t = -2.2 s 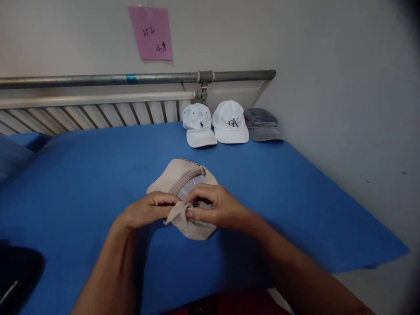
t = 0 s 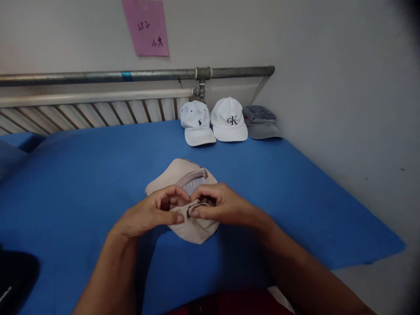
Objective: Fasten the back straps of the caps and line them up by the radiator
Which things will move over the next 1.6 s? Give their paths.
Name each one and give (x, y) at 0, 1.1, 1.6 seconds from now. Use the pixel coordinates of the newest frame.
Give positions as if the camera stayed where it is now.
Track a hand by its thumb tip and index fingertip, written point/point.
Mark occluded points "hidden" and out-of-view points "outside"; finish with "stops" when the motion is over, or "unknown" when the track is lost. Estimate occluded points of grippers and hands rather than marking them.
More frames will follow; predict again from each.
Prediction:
left hand: (184, 219)/(189, 202) (177, 209)/(185, 196) (175, 207)/(182, 207)
right hand: (192, 213)/(191, 209) (202, 207)/(198, 202) (203, 200)/(198, 196)

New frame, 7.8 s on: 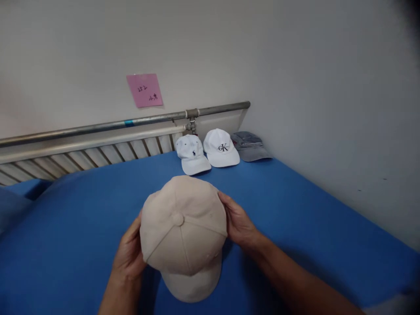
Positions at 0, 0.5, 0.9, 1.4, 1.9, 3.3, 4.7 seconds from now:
beige baseball cap: (185, 236) (191, 249) (182, 252) (186, 246) (167, 242) (153, 157) (163, 163)
right hand: (218, 191)/(208, 190) (220, 198)/(211, 200) (207, 205)/(201, 206) (209, 194)/(205, 200) (203, 200)/(198, 213) (162, 170)/(165, 167) (176, 181)/(171, 179)

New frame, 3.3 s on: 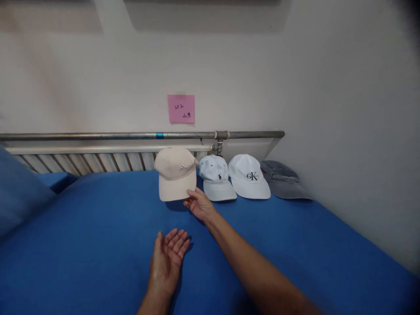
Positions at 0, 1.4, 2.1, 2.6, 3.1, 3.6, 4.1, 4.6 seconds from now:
beige baseball cap: (177, 173) (184, 181) stops
dark navy baseball cap: outside outside outside outside outside (207, 266) (218, 260) (210, 250)
left hand: (163, 232)/(175, 229) (171, 229)/(181, 230) (173, 230)/(182, 235) outside unknown
right hand: (186, 191)/(189, 188) (196, 205)/(191, 201) (213, 247)/(207, 250) (213, 265)/(211, 267) (215, 266)/(212, 266) (264, 232)/(249, 224) (251, 248)/(243, 229) (239, 295)/(227, 291)

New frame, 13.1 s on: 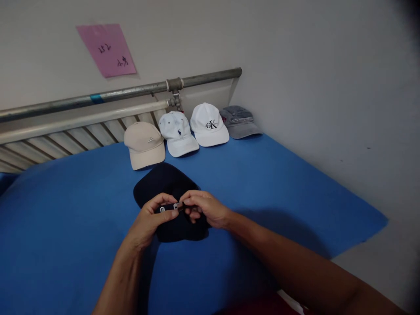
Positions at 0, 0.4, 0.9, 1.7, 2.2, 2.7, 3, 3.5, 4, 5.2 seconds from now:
left hand: (179, 211)/(174, 203) (177, 209)/(175, 204) (177, 211)/(175, 208) (177, 215)/(173, 214) (172, 208)/(169, 206) (171, 209)/(172, 216) (164, 214)/(160, 222) (165, 219)/(159, 227) (163, 219)/(158, 225) (168, 227)/(170, 221)
right hand: (185, 202)/(182, 204) (185, 203)/(183, 201) (187, 209)/(183, 202) (185, 210)/(183, 203) (179, 217)/(176, 211) (180, 219)/(175, 213) (182, 218)/(177, 214) (181, 219)/(176, 211) (182, 218)/(176, 212) (183, 214)/(179, 208)

